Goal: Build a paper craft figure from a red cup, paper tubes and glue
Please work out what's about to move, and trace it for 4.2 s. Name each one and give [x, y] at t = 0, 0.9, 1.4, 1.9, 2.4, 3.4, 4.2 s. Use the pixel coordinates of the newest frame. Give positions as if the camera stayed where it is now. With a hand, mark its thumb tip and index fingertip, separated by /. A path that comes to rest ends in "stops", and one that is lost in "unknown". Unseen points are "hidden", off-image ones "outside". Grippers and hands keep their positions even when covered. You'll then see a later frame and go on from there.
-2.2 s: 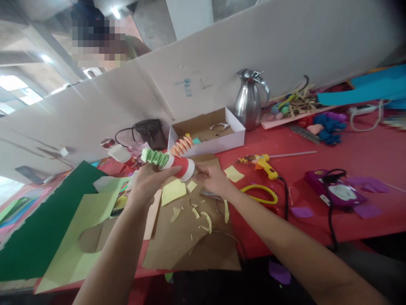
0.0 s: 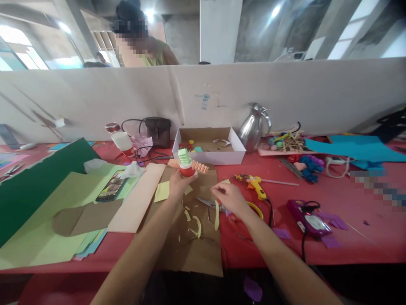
scissors with red and yellow handles: [223, 208] [223, 208] [223, 208] [223, 208] [223, 208] [226, 210] [237, 210]
yellow paper scraps: [163, 191] [163, 191] [163, 191] [163, 191] [163, 191] [169, 193] [188, 211]
right hand: [213, 191]/[212, 193] [209, 171]/[208, 171] [205, 171]/[203, 171] [222, 188]/[223, 182] [221, 199]/[219, 191] [240, 219]/[231, 207] [212, 239]/[214, 223]

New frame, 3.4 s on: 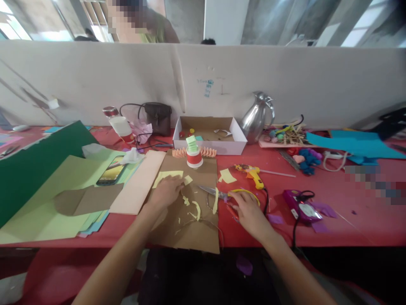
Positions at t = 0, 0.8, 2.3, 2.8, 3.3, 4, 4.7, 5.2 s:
red cup craft figure with paper springs: [194, 157] [194, 157] [194, 157] [194, 157] [194, 157] [165, 176] [176, 166] [176, 166]
scissors with red and yellow handles: [223, 197] [234, 196] stops
yellow paper scraps: [169, 178] [188, 194] [155, 218] [159, 226] hidden hidden hidden hidden
left hand: [181, 185]/[186, 180] [182, 218]/[176, 185] [140, 243]/[160, 234] unknown
right hand: [236, 205]/[228, 194] [209, 222]/[211, 208] [194, 226]/[199, 201] [160, 244]/[166, 216] [153, 271]/[158, 272] [176, 188]/[165, 167] [185, 179]/[173, 175] [194, 163]/[180, 167]

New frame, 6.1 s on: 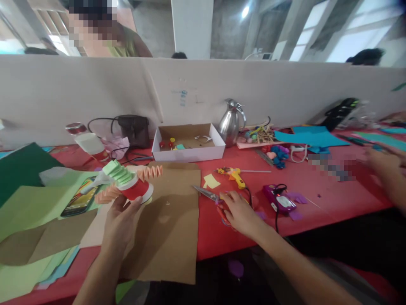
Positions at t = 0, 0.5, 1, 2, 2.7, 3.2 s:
red cup craft figure with paper springs: [134, 188] [145, 190] [160, 184] [32, 202] [181, 169] [179, 169]
brown cardboard sheet with white back: [165, 222] [165, 222] [165, 222] [226, 176] [260, 128] [297, 76]
scissors with red and yellow handles: [219, 201] [234, 189] [235, 186] [237, 189] stops
left hand: [142, 196]/[137, 186] [153, 199]/[145, 190] [169, 192]/[160, 186] [71, 213]/[56, 208] [186, 175]/[181, 170] [185, 178]/[180, 172]
right hand: [226, 207]/[219, 196] [238, 197]/[238, 188] [239, 195]/[239, 186] [270, 210]/[257, 195] unknown

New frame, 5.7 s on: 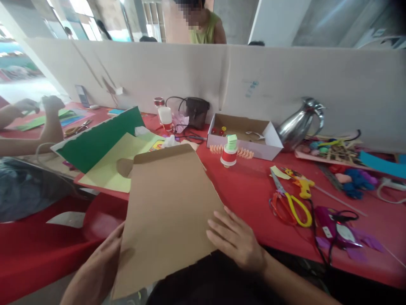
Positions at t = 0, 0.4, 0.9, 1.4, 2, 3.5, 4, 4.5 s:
brown cardboard sheet with white back: [168, 212] [188, 212] [191, 205] [191, 204] [192, 201] [196, 190] [198, 189] [199, 185]
left hand: [134, 248]/[144, 221] [160, 234]/[161, 216] [179, 255]/[196, 235] [175, 254]/[195, 235] [169, 252]/[192, 234] [173, 232]/[188, 228] unknown
right hand: [222, 241]/[208, 236] [238, 250]/[220, 240] [238, 249]/[219, 237] [250, 243]/[223, 230] [232, 244]/[220, 230] [227, 220]/[232, 226] [229, 229]/[225, 228] [226, 211]/[228, 215]

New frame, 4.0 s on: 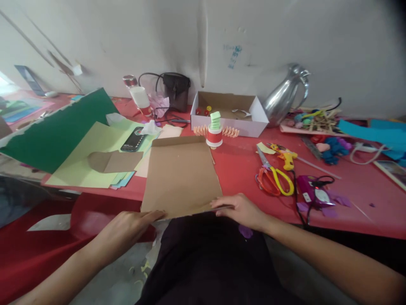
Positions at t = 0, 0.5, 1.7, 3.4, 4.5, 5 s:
brown cardboard sheet with white back: [181, 176] [182, 172] [176, 177] [153, 128] [176, 104] [182, 105]
scissors with red and yellow handles: [268, 167] [268, 167] [268, 167] hidden [225, 176] [220, 170]
right hand: [215, 211]/[213, 210] [212, 194]/[215, 197] [231, 196]/[211, 192] unknown

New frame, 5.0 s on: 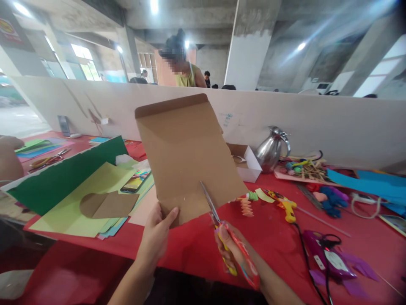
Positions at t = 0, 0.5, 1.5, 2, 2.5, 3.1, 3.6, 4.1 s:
brown cardboard sheet with white back: [187, 158] [186, 168] [180, 163] [183, 157] [184, 169] [190, 175] [177, 174] [180, 172]
scissors with red and yellow handles: [219, 225] [217, 226] [215, 229] [229, 230] [221, 240] [223, 227] [207, 222] [206, 220]
left hand: [179, 205]/[173, 194] [177, 208]/[172, 196] [164, 196]/[160, 185] [166, 195]/[164, 184] [165, 195]/[161, 183] [168, 199]/[166, 190] [157, 204]/[156, 193] [161, 200]/[159, 191]
right hand: [221, 223]/[212, 234] [214, 224]/[214, 240] [218, 223]/[203, 235] [240, 218]/[220, 242] [232, 234]/[214, 249] [233, 212]/[215, 238] [209, 219]/[206, 243] [206, 216]/[205, 240]

